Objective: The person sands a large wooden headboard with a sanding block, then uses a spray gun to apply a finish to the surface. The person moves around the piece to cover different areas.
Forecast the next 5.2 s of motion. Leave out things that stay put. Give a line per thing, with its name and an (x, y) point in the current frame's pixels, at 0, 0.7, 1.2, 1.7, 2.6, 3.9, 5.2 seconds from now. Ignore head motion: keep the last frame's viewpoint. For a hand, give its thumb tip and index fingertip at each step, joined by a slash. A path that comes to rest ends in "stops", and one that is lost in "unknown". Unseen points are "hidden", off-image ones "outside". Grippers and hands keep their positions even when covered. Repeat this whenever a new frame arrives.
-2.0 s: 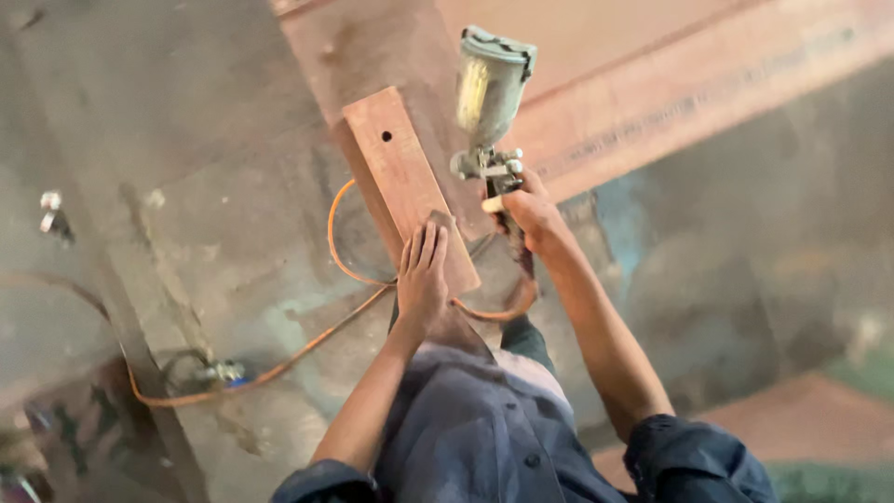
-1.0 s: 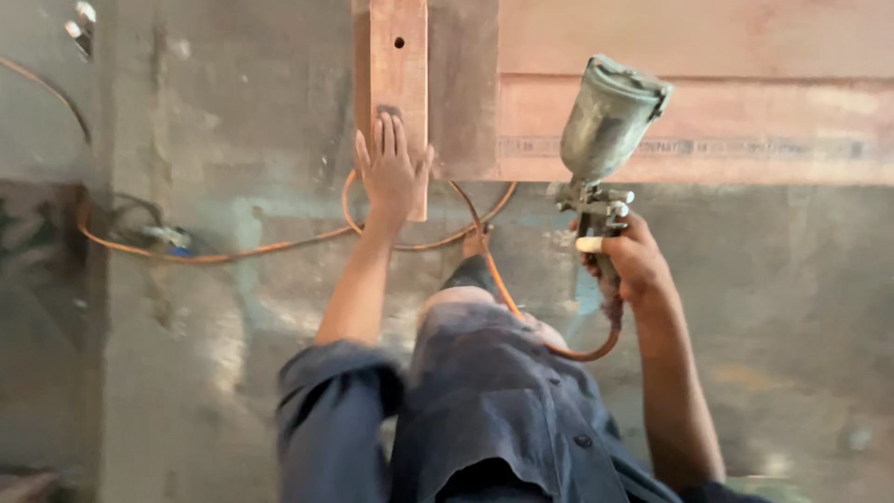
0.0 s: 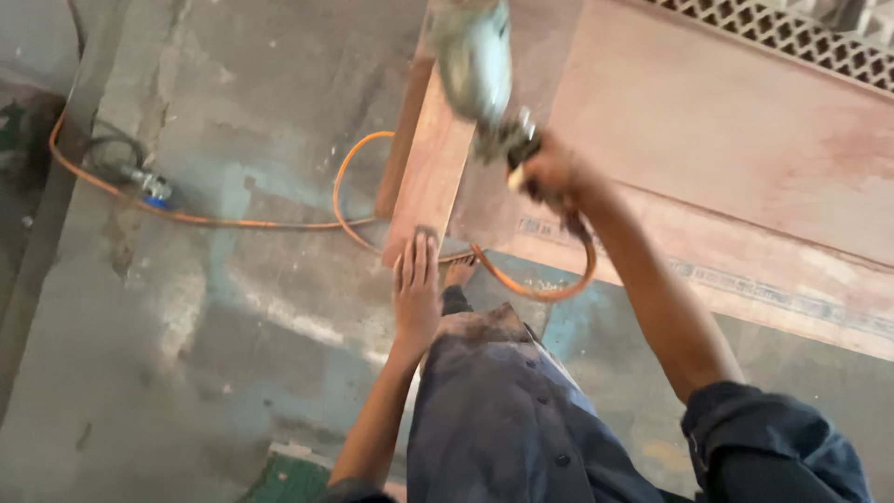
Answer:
metal spray gun with cup: (489, 119) (808, 216) (647, 128) (667, 25) outside (705, 126) outside
small gray sandpaper piece: (425, 235) (495, 155) (491, 159) (562, 118) (695, 311) (583, 303) (849, 359)
orange air hose: (545, 295) (665, 375) (636, 304) (608, 262) (785, 337) (689, 345) outside
left hand: (434, 277)/(428, 241) (492, 193)/(498, 156) (496, 188)/(496, 156) (559, 157)/(567, 122) (691, 317)/(690, 312) (588, 324)/(578, 311) (854, 372)/(822, 362)
right hand: (509, 185)/(504, 163) (763, 271)/(758, 255) (635, 185)/(636, 173) (643, 84)/(652, 64) outside (700, 185)/(694, 171) outside

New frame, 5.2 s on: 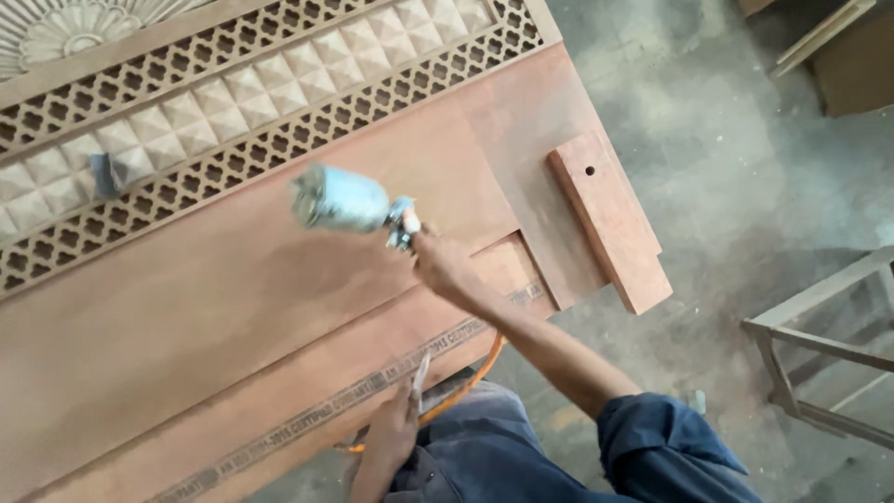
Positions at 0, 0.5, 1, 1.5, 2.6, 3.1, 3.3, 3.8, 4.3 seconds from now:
metal spray gun with cup: (380, 214) (401, 145) (475, 64) (623, 76) (654, 161) (698, 219) (698, 206) (606, 190) (618, 244)
small gray sandpaper piece: (420, 374) (443, 308) (499, 250) (616, 283) (698, 327) (563, 305) (556, 310) (567, 281) (557, 284)
orange air hose: (465, 388) (472, 324) (525, 254) (660, 272) (746, 340) (731, 385) (716, 380) (660, 345) (707, 386)
left hand: (416, 394)/(411, 390) (436, 329)/(435, 328) (493, 264)/(493, 258) (610, 288)/(612, 277) (682, 345)/(674, 343) (559, 323)/(552, 325) (550, 332)/(543, 327) (562, 296)/(554, 294) (558, 300)/(554, 291)
right hand: (425, 253)/(418, 239) (434, 190)/(427, 179) (506, 103)/(503, 102) (643, 119)/(632, 120) (689, 202)/(673, 197) (722, 264)/(712, 256) (714, 254)/(708, 246) (640, 240)/(634, 233) (648, 294)/(636, 280)

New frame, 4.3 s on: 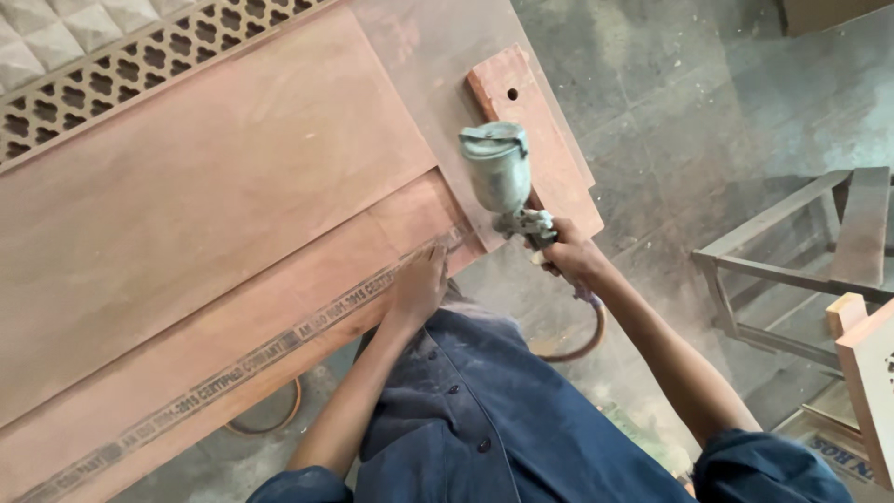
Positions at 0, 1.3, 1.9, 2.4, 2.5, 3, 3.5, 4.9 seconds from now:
metal spray gun with cup: (510, 204) (228, 245) outside (224, 307) (318, 274) (361, 226) (114, 263) (226, 34)
small gray sandpaper piece: (447, 246) (216, 401) (131, 488) (188, 382) (191, 378) (205, 357) (220, 336) (200, 300)
orange air hose: (581, 351) (372, 339) (19, 430) (357, 324) (437, 341) (444, 370) (323, 328) (408, 207)
left hand: (446, 262)/(444, 252) (206, 416)/(206, 413) outside (213, 404)/(212, 398) (258, 385)/(259, 375) (240, 356)/(240, 348) (200, 353)/(198, 345) (175, 313)/(172, 308)
right hand: (535, 257)/(526, 242) (278, 285)/(265, 271) outside (284, 304)/(277, 294) (371, 288)/(364, 280) (402, 276)/(397, 254) (197, 273)/(174, 262) (293, 63)/(253, 28)

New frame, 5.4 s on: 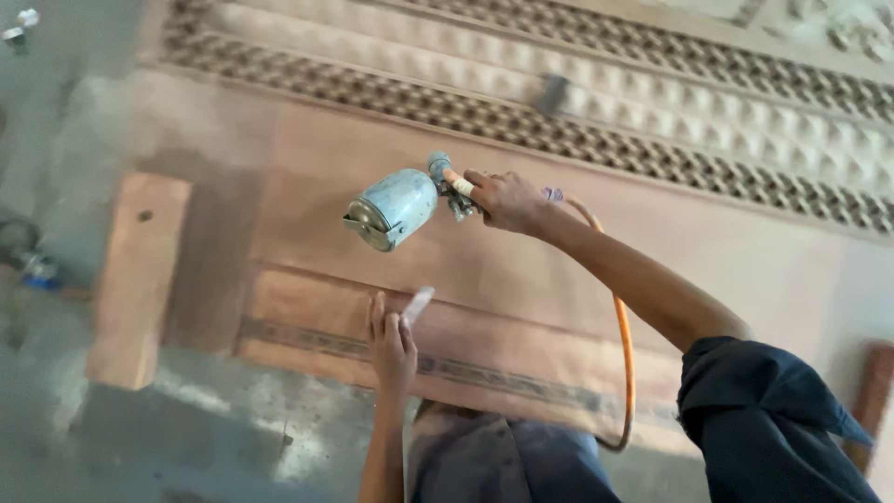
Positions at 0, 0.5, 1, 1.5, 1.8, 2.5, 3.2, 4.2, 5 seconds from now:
metal spray gun with cup: (423, 194) (224, 150) (404, 195) (856, 355) (798, 377) (887, 387) outside outside outside
small gray sandpaper piece: (416, 306) (381, 278) (392, 281) (395, 280) (544, 318) (674, 263) (596, 218) outside outside
orange air hose: (627, 356) (463, 281) (558, 372) (712, 500) outside outside outside outside outside
left hand: (405, 317)/(402, 317) (368, 293)/(364, 295) (384, 293)/(380, 296) (399, 291)/(390, 291) (530, 340)/(537, 327) (668, 299)/(669, 255) (632, 238)/(604, 208) outside outside
right hand: (488, 213)/(454, 173) (293, 168)/(241, 127) (457, 242)/(450, 237) (805, 394)/(806, 382) (776, 426)/(761, 407) (828, 421)/(819, 400) outside outside outside

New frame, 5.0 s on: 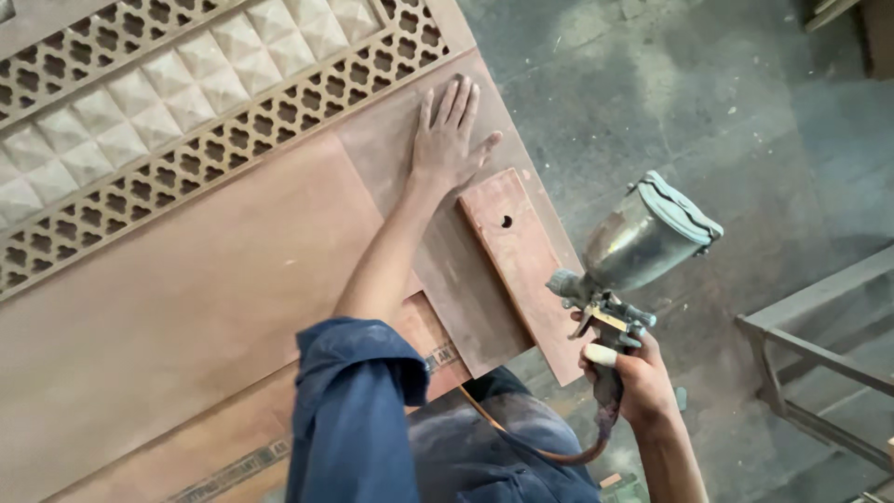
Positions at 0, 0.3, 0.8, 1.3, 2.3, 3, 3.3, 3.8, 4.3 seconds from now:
metal spray gun with cup: (608, 285) (580, 297) (572, 303) (578, 324) (518, 318) (487, 333) (494, 353) (502, 349) (408, 350)
small gray sandpaper piece: (457, 82) (416, 92) (453, 75) (441, 138) (420, 254) (364, 288) (321, 306) (339, 310) (318, 322)
orange air hose: (562, 460) (559, 469) hidden hidden outside outside outside outside outside
left hand: (493, 132)/(466, 80) (451, 147)/(420, 96) (487, 136)/(493, 94) (472, 269)/(456, 219) (449, 294)/(429, 255) (409, 319)/(376, 287) (380, 330)/(346, 300) (389, 341)/(358, 307) (366, 350)/(337, 323)
right hand: (591, 352)/(583, 324) (565, 362)/(564, 335) (550, 362)/(551, 341) (552, 375)/(547, 348) (492, 379)/(497, 356) (476, 396)/(478, 371) (484, 419)/(483, 388) (489, 412)/(488, 382) (418, 415)/(416, 396)

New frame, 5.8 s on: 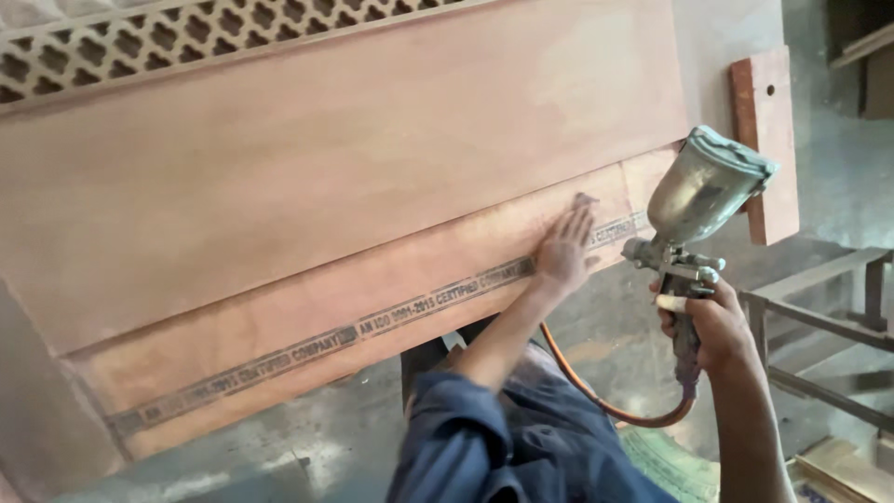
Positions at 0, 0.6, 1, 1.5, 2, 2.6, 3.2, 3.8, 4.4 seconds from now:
metal spray gun with cup: (675, 240) (655, 218) (524, 178) (240, 223) (165, 241) (101, 267) (64, 320) (165, 163) (228, 112)
small gray sandpaper piece: (583, 204) (519, 238) (236, 329) (65, 298) (65, 288) (58, 342) (131, 363) (36, 171) outside
orange air hose: (629, 418) (619, 384) (553, 354) (359, 370) (312, 378) (288, 348) (259, 334) (324, 313) (342, 283)
left hand: (603, 258)/(592, 209) (523, 288)/(530, 244) (281, 335)/(249, 321) (133, 298)/(78, 289) (134, 302)/(77, 289) (129, 330)/(73, 336) (175, 348)/(126, 356) (118, 182)/(42, 167) outside
right hand: (668, 300)/(660, 285) (641, 271)/(637, 258) (534, 236)/(526, 218) (274, 284)/(270, 261) (215, 297)/(210, 272) (176, 305)/(146, 280) (148, 328)/(128, 327) (222, 218)/(207, 192) (266, 176)/(257, 151)

